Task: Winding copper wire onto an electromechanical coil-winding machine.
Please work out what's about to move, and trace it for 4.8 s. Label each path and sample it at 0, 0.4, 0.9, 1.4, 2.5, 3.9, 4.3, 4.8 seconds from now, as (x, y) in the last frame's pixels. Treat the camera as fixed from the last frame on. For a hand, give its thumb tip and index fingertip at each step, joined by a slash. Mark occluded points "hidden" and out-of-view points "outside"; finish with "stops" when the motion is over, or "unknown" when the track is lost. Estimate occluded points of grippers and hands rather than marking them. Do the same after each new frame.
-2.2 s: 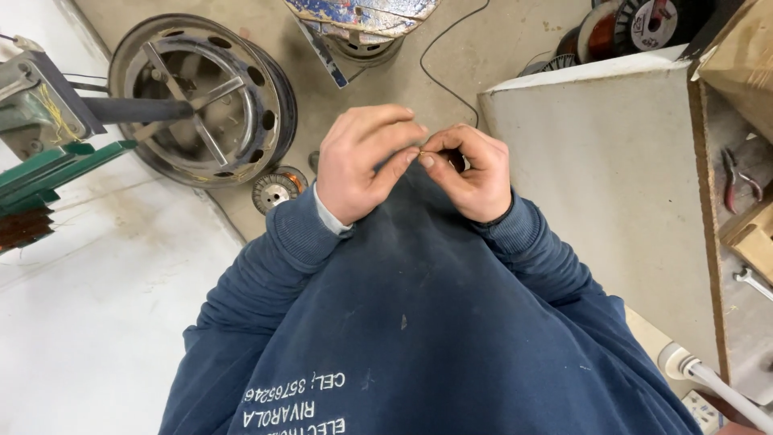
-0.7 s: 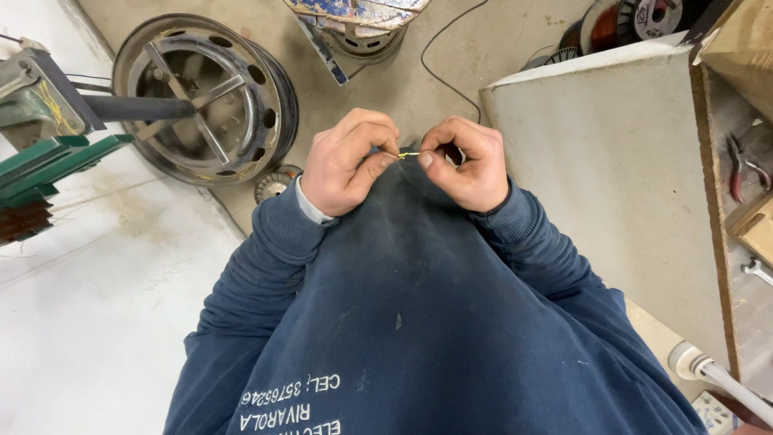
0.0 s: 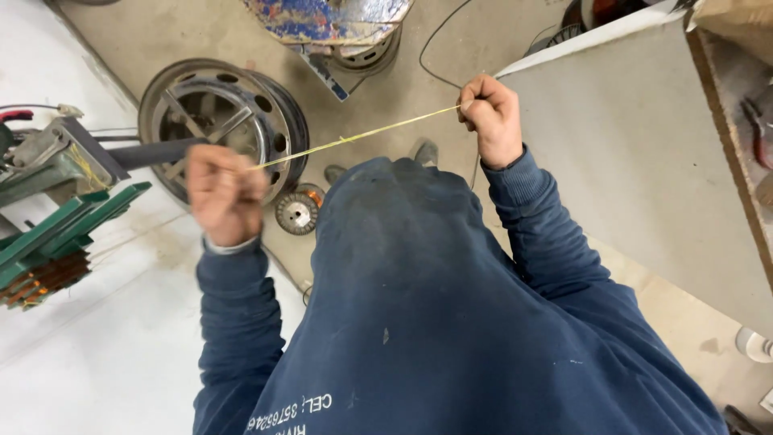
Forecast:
yellow tying string: (350, 139) (395, 135) (396, 143) (396, 297) (228, 260) (52, 285) (61, 278) (71, 274)
left hand: (225, 168)/(226, 165) (350, 159)/(336, 112) (313, 161)/(308, 142) (316, 324)/(313, 311) (165, 310)/(187, 285) (103, 292)/(110, 279) (97, 277)/(104, 256) (115, 279)/(118, 249)
right hand: (468, 106)/(463, 108) (416, 141)/(418, 139) (449, 140)/(451, 137) (442, 209)/(454, 201) (282, 215)/(285, 212) outside (11, 287)/outside (17, 285)/(4, 283)

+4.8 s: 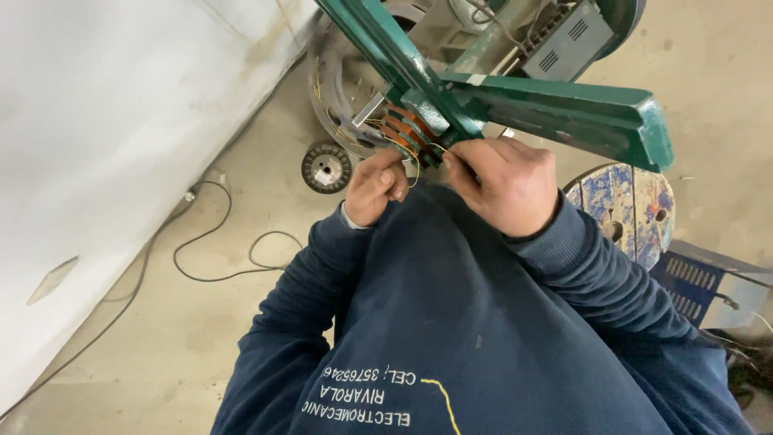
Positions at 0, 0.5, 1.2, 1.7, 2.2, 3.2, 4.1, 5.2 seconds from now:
yellow tying string: (417, 160) (420, 166) (419, 169) (410, 172) (367, 170) hidden (312, 159) hidden
yellow tying string: (446, 399) (446, 399) (446, 399) (446, 399) (446, 399) (579, 175) (579, 228) hidden
left hand: (387, 174)/(407, 156) (391, 194)/(413, 178) (403, 191)/(433, 155) (395, 177)/(420, 166) (385, 174)/(403, 164) (348, 170)/(379, 176) (302, 161)/(321, 158) (442, 92)/(439, 99)
right hand: (449, 159)/(459, 156) (446, 163)/(453, 156) (442, 167)/(443, 149) (519, 192)/(525, 180) (531, 119)/(533, 111) (611, 184)/(603, 186) (620, 233)/(626, 227) (737, 212)/(748, 209)

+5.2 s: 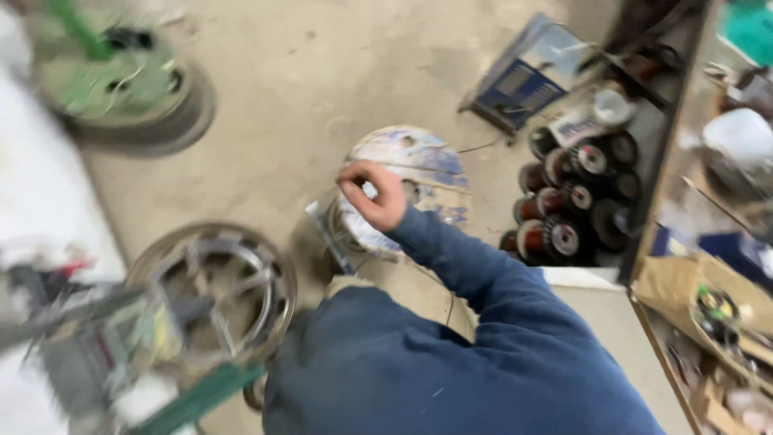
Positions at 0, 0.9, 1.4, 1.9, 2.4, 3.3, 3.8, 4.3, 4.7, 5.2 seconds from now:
yellow tying string: hidden outside (170, 429) outside (178, 434) outside outside outside stops
left hand: (181, 340)/(185, 345) outside/(153, 433) outside/(161, 428) outside/(169, 431) outside/(175, 433) outside outside outside outside outside
right hand: (347, 189)/(347, 180) outside outside outside outside outside outside outside outside outside

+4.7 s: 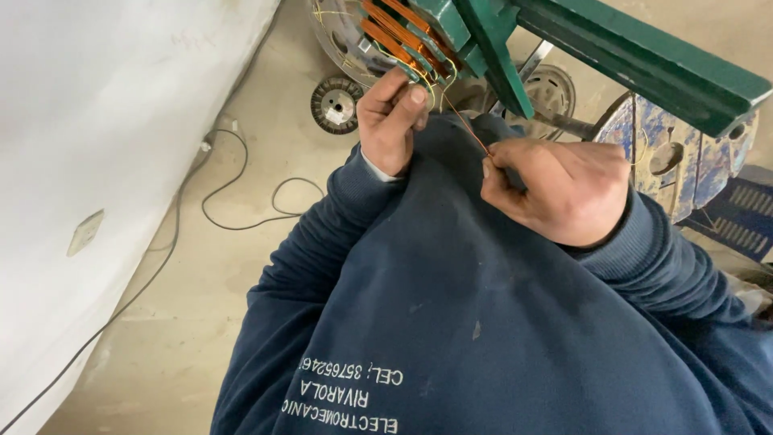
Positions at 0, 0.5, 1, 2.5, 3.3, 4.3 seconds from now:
yellow tying string: (435, 92) (436, 90) (428, 87) (432, 69) (418, 71) (409, 66)
copper wire threading needle: (466, 127) (497, 141) (500, 115) hidden hidden hidden
left hand: (415, 93)/(422, 83) (413, 94)/(418, 85) (407, 88)/(408, 66) (415, 84)/(418, 52) (409, 95)/(420, 66) (415, 75)/(419, 61)
right hand: (490, 164)/(502, 154) (531, 179)/(547, 178) (536, 145)/(555, 142) (523, 123)/(516, 101) (477, 27)/(453, 5) (479, 32)/(478, 19)

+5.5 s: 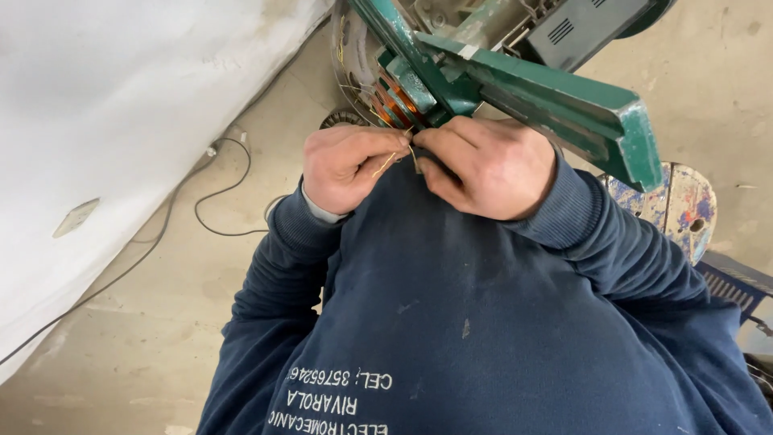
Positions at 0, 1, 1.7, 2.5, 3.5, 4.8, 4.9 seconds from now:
yellow tying string: (405, 147) (405, 139) (411, 132) (416, 123) (406, 143) (413, 131) (413, 129)
left hand: (402, 152)/(399, 144) (399, 157)/(401, 154) (383, 150)/(387, 148) (396, 145)/(394, 139) (399, 156)/(400, 148) (371, 152)/(379, 145) (373, 153)/(378, 149)
right hand: (424, 161)/(420, 138) (417, 139)/(416, 128) (446, 126)/(463, 129) (450, 117)/(467, 126) (423, 156)/(424, 141) (463, 120)/(472, 126) (463, 114)/(467, 119)

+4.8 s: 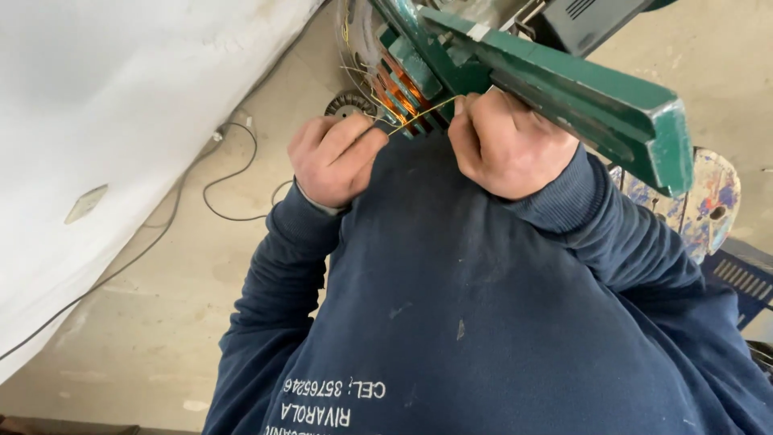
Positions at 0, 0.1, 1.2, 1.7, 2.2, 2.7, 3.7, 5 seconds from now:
yellow tying string: hidden hidden hidden (613, 216) (614, 215) (704, 212) hidden (419, 134)
left hand: (374, 137)/(382, 131) (376, 139)/(381, 135) (565, 251)/(569, 243) (692, 272)/(704, 261) (697, 258)/(696, 249) (699, 227)/(698, 219) (535, 273)/(546, 227) (412, 137)/(408, 132)
right hand: (472, 103)/(481, 111) (471, 98)/(476, 103) (678, 186)/(677, 189) (639, 227)/(641, 224) (624, 206)/(629, 208) (674, 237)/(693, 236) (536, 264)/(547, 250) (612, 274)/(640, 275)

